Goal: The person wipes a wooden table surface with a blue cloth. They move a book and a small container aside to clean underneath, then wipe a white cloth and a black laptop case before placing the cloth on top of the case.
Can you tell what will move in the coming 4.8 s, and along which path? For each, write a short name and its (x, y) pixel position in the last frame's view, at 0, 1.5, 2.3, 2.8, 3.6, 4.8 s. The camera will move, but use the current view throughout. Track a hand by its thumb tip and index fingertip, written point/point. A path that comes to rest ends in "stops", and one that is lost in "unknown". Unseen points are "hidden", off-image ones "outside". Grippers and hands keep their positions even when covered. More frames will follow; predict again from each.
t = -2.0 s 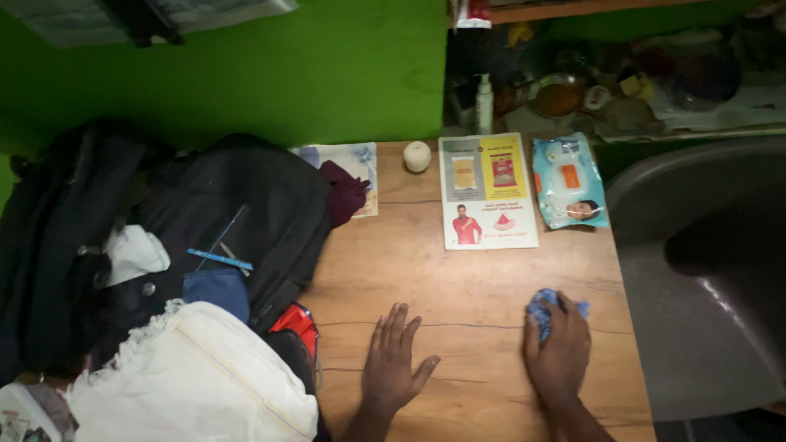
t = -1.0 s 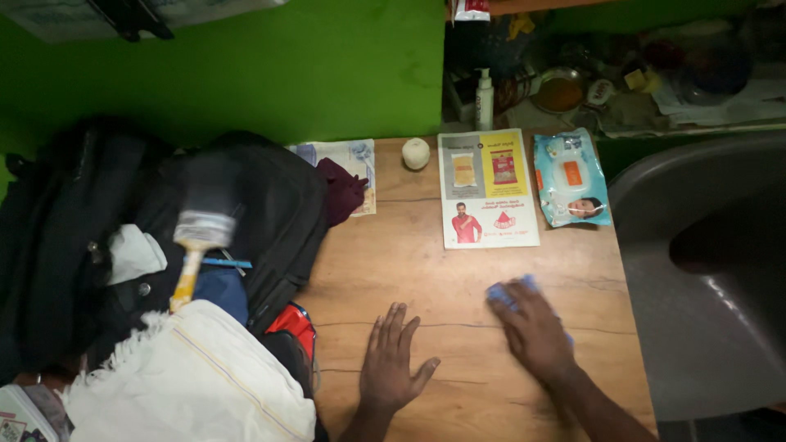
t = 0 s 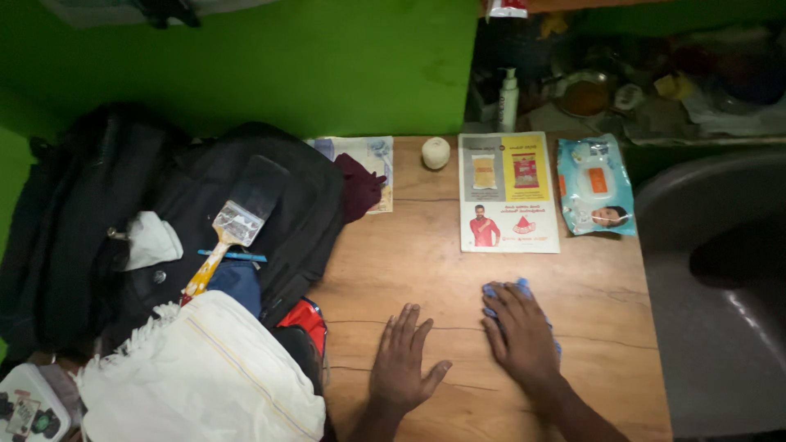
blue checked cloth: (521, 314) (367, 272) (604, 358) (600, 365) (562, 409) (562, 409)
small round blue container with white center: hidden hidden hidden outside outside (452, 419)
small clear spray bottle: hidden hidden hidden outside outside (586, 388)
left hand: (449, 364)/(428, 319) (448, 363)/(424, 313) (444, 360)/(422, 316) (448, 383)/(421, 327) outside outside/(433, 387)
right hand: (496, 314)/(496, 292) (344, 291)/(329, 283) (573, 360)/(581, 337) (573, 376)/(587, 351) outside (577, 400)/(588, 371)

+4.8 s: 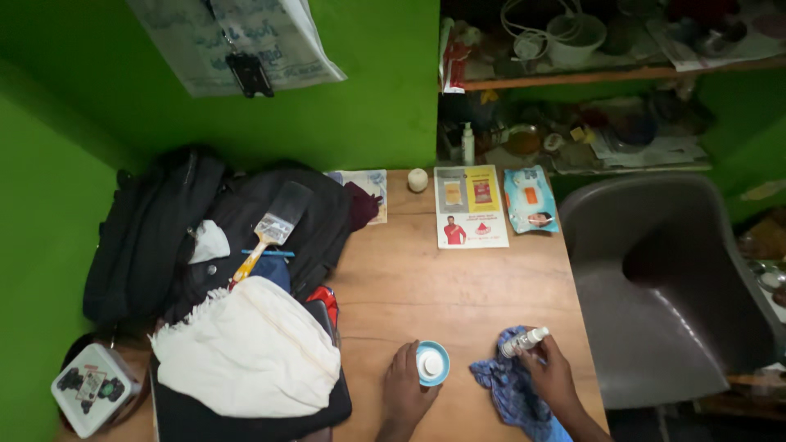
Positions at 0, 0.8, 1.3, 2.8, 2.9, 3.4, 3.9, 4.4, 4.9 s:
blue checked cloth: (516, 387) (516, 387) (516, 387) (516, 387) (516, 387) (516, 387) (516, 387) (524, 385) (410, 270)
small round blue container with white center: (430, 363) (426, 324) (430, 328) (443, 320) (455, 311) (482, 238) (476, 219) stops
small clear spray bottle: (524, 341) (466, 184) stops
left hand: (439, 383)/(416, 340) (436, 338)/(414, 302) (432, 346)/(417, 309) (417, 419)/(391, 355) (410, 403)/(402, 343) (423, 370)/(419, 324) (422, 367)/(422, 327) (424, 365)/(424, 325) (423, 392)/(391, 352)
right hand: (519, 350)/(525, 330) (464, 193)/(470, 177) (476, 206)/(495, 185) (438, 342)/(452, 290) (447, 332)/(467, 282) (471, 259)/(498, 220) (462, 238)/(488, 199) (510, 412)/(505, 384) (393, 279)/(393, 260)

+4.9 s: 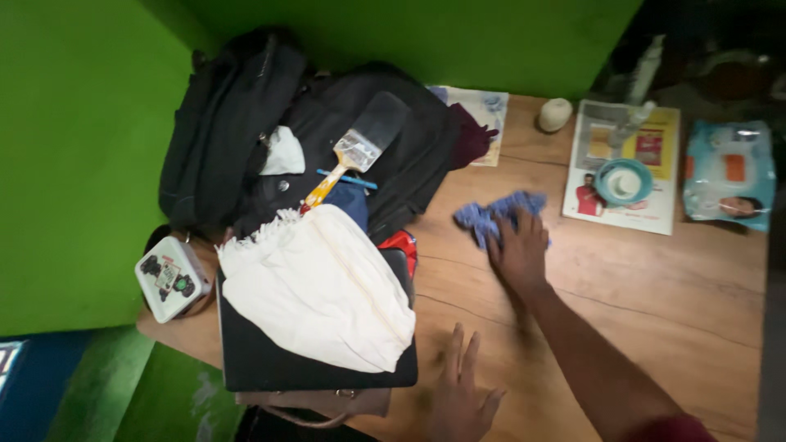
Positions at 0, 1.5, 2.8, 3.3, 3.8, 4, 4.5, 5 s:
blue checked cloth: (504, 221) (651, 339) (435, 397) (516, 417) outside (698, 437) (667, 321) (536, 339)
left hand: (504, 391)/(474, 333) (535, 382)/(490, 328) outside outside/(466, 433) (532, 424)/(499, 385) (548, 437)/(502, 389) (565, 437)/(512, 384) (565, 436)/(508, 382)
right hand: (490, 236)/(496, 214) (636, 350)/(647, 321) outside/(411, 410) outside outside outside/(717, 429) (640, 323)/(683, 307) (592, 360)/(605, 326)

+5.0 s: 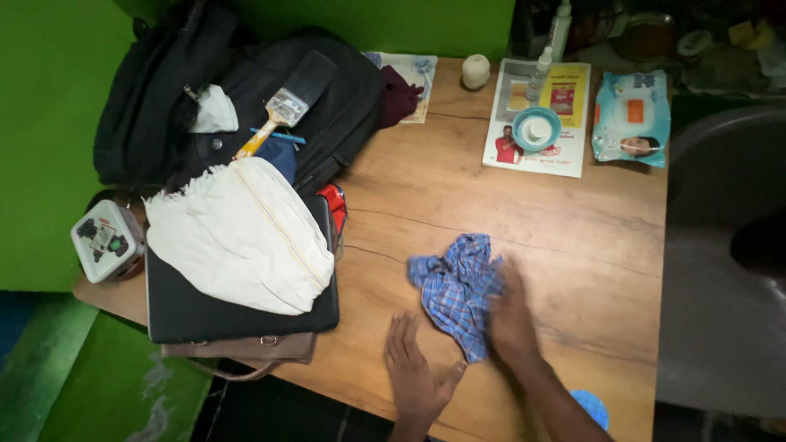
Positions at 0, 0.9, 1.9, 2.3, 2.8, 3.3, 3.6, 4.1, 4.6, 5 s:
blue checked cloth: (461, 292) (361, 167) (335, 375) (339, 344) (357, 239) (479, 239) (386, 233) (431, 164) (530, 320) (518, 319)
left hand: (466, 360)/(414, 317) (372, 180)/(359, 147) (381, 375)/(331, 362) (387, 361)/(342, 335) (403, 257)/(355, 233) (503, 271)/(485, 236) (422, 247)/(389, 224) (455, 189)/(432, 163) (510, 316)/(520, 289) (406, 285)/(395, 255)
right hand: (490, 291)/(501, 260) (536, 322)/(557, 301) (539, 310)/(560, 291) (537, 312)/(557, 292) (533, 313)/(556, 293) (535, 318)/(561, 292) (530, 324)/(559, 298) (525, 325)/(556, 297) (512, 339)/(551, 295) (498, 358)/(542, 300)

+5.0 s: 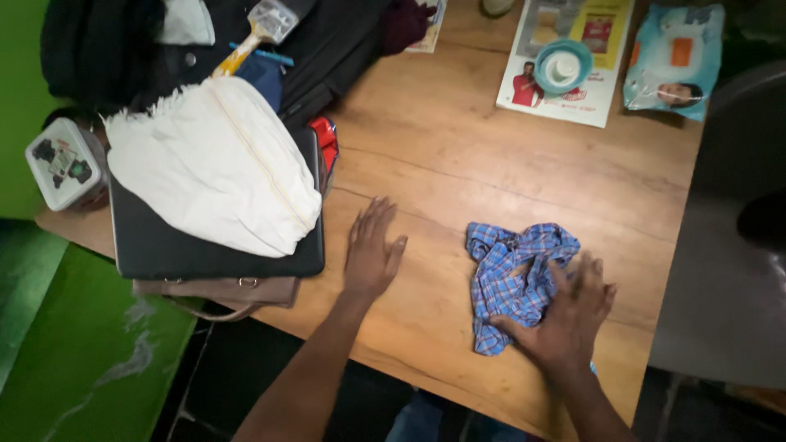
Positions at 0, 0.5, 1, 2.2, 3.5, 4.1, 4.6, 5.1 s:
blue checked cloth: (518, 282) (413, 268) (433, 343) (581, 273) (342, 315) (593, 412) (641, 227) (490, 196)
left hand: (402, 237)/(392, 205) (397, 223)/(397, 194) (396, 206)/(400, 194) (403, 306)/(382, 259) (371, 327)/(326, 285) (404, 268)/(379, 236) (433, 277)/(394, 238) (443, 276)/(399, 238)
right hand: (492, 319)/(548, 264) (404, 296)/(394, 259) (427, 374)/(421, 340) (528, 275)/(578, 248) (322, 326)/(311, 297) (551, 404)/(584, 386) (597, 216)/(647, 197) (445, 221)/(471, 179)

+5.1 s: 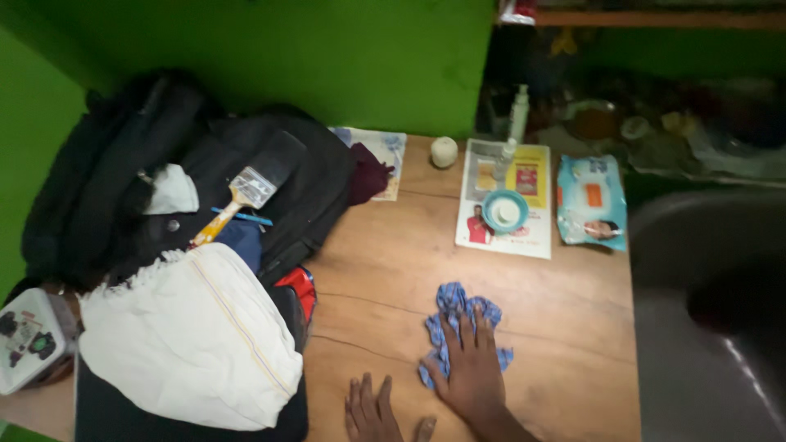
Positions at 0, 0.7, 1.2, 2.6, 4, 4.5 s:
blue checked cloth: (464, 331) (463, 326) (443, 320) (339, 258) (361, 237) (375, 238)
left hand: (433, 416)/(384, 379) (392, 381)/(390, 373) (420, 400)/(385, 373) (388, 336)/(356, 302) stops
right hand: (426, 361)/(444, 315) (430, 350)/(455, 313) (408, 342)/(430, 304) (326, 265)/(324, 254) (336, 261)/(343, 221) (361, 253)/(354, 227)

